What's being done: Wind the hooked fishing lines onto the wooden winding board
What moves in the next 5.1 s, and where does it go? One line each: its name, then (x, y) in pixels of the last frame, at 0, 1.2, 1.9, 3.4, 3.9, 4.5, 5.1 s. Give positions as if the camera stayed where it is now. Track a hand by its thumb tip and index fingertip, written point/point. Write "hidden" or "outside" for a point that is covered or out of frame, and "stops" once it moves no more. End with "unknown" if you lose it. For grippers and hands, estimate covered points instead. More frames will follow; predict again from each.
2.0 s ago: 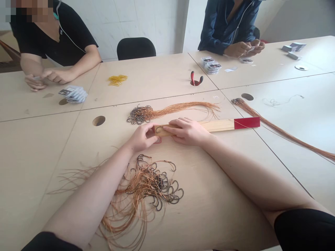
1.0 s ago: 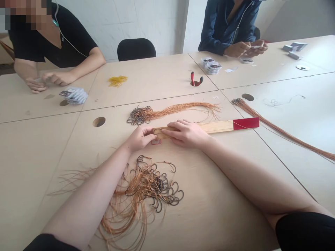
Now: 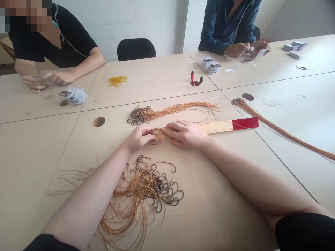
left hand: (156, 136)/(157, 140) (160, 141)/(156, 144) (161, 142)/(155, 145) (160, 137)/(162, 136) (160, 141)/(156, 144) (156, 136)/(154, 142) (157, 135)/(153, 143)
right hand: (172, 137)/(162, 130) (169, 134)/(169, 133) (169, 133)/(176, 136) (170, 133)/(174, 134) (170, 134)/(165, 133) stops

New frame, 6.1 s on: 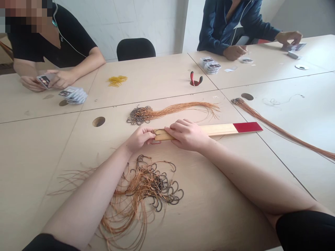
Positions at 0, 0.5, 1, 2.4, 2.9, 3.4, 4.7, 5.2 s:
left hand: (156, 136)/(154, 142) (156, 137)/(153, 143) (156, 138)/(153, 143) (158, 142)/(160, 145) (157, 139)/(158, 143) (156, 139)/(156, 144) (158, 136)/(164, 139) (159, 134)/(160, 136)
right hand: (172, 136)/(166, 129) (173, 137)/(165, 131) (176, 138)/(164, 134) (173, 137)/(164, 132) (171, 137)/(164, 132) (171, 137)/(163, 133) (175, 135)/(167, 136) (176, 134)/(167, 127)

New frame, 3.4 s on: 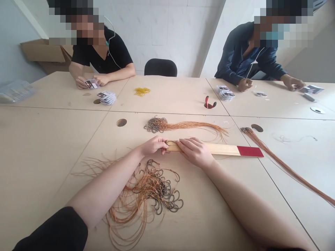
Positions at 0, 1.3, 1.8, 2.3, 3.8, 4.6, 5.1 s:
wooden winding board with red tip: (214, 149) (217, 149) (215, 149) (213, 149) (214, 149) (206, 142) (204, 143)
single fishing hook with orange line: (172, 142) (177, 144) (176, 141) (174, 141) (173, 141) (193, 134) (190, 137)
left hand: (170, 147)/(168, 151) (171, 144)/(176, 148) (172, 143)/(173, 145) (172, 146)/(174, 150) (172, 146)/(172, 150) (172, 146)/(175, 148) (168, 140)/(171, 138)
right hand: (182, 148)/(176, 144) (186, 147)/(179, 146) (187, 147)/(179, 139) (185, 148)/(180, 142) (183, 147)/(174, 139) (201, 143)/(190, 128) (198, 144)/(186, 130)

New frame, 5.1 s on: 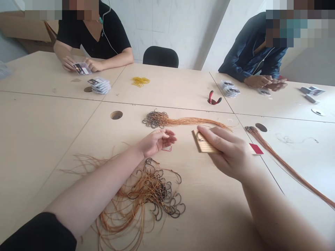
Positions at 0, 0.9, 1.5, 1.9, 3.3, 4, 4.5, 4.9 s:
single fishing hook with orange line: (200, 135) (174, 141) (172, 140) stops
left hand: (169, 137)/(173, 135) (173, 148)/(177, 138) (170, 149)/(177, 132) (170, 146)/(176, 132) (164, 139)/(170, 135) (166, 140)/(169, 133) (165, 138)/(168, 134) (167, 142)/(170, 136)
right hand: (208, 144)/(198, 127) (179, 151)/(172, 140) (177, 150)/(171, 137) (178, 152)/(170, 147) (177, 153)/(171, 147) (178, 153)/(171, 148) (178, 152)/(172, 150) (177, 152)/(170, 144)

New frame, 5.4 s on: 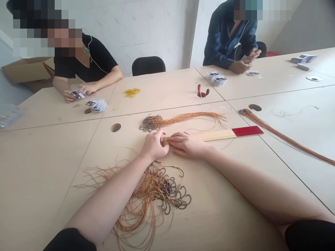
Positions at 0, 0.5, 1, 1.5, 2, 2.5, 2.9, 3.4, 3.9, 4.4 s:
single fishing hook with orange line: (166, 139) (167, 139) (166, 139) (166, 139) (168, 139) (169, 138) (172, 137) (172, 134) stops
left hand: (166, 144)/(167, 136) (166, 144)/(168, 136) (165, 144)/(167, 136) (166, 144)/(167, 137) (167, 144)/(168, 140) (169, 143)/(167, 142) (169, 143)/(169, 140) (171, 143)/(173, 136) (171, 143)/(175, 136) (167, 137)/(168, 134)
right hand: (174, 150)/(166, 143) (175, 149)/(164, 142) (175, 149)/(168, 148) (176, 148)/(170, 150) (178, 147)/(170, 149) (178, 144)/(171, 147) (180, 140)/(173, 142) stops

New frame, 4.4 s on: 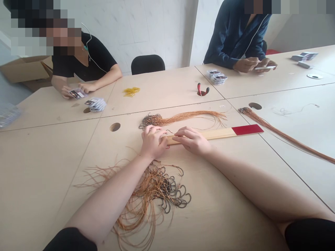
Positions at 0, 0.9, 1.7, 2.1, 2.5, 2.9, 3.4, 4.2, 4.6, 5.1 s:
wooden winding board with red tip: (213, 134) (200, 134) stops
single fishing hook with orange line: (171, 132) (179, 126) (178, 128) (179, 126) (182, 117) (183, 116) (183, 116) hidden hidden hidden
left hand: (166, 137)/(168, 133) (155, 129)/(150, 121) (156, 130)/(148, 121) (155, 130)/(147, 120) (156, 131)/(146, 121) (156, 132)/(147, 121) (156, 132)/(148, 121) (158, 135)/(149, 122) stops
right hand: (181, 140)/(172, 140) (195, 127)/(187, 126) (192, 131)/(183, 129) (196, 129)/(184, 125) (210, 117)/(206, 116) (213, 118)/(210, 113) (212, 117)/(207, 110) (176, 164)/(170, 170) (181, 169)/(178, 173) (169, 179)/(157, 164)

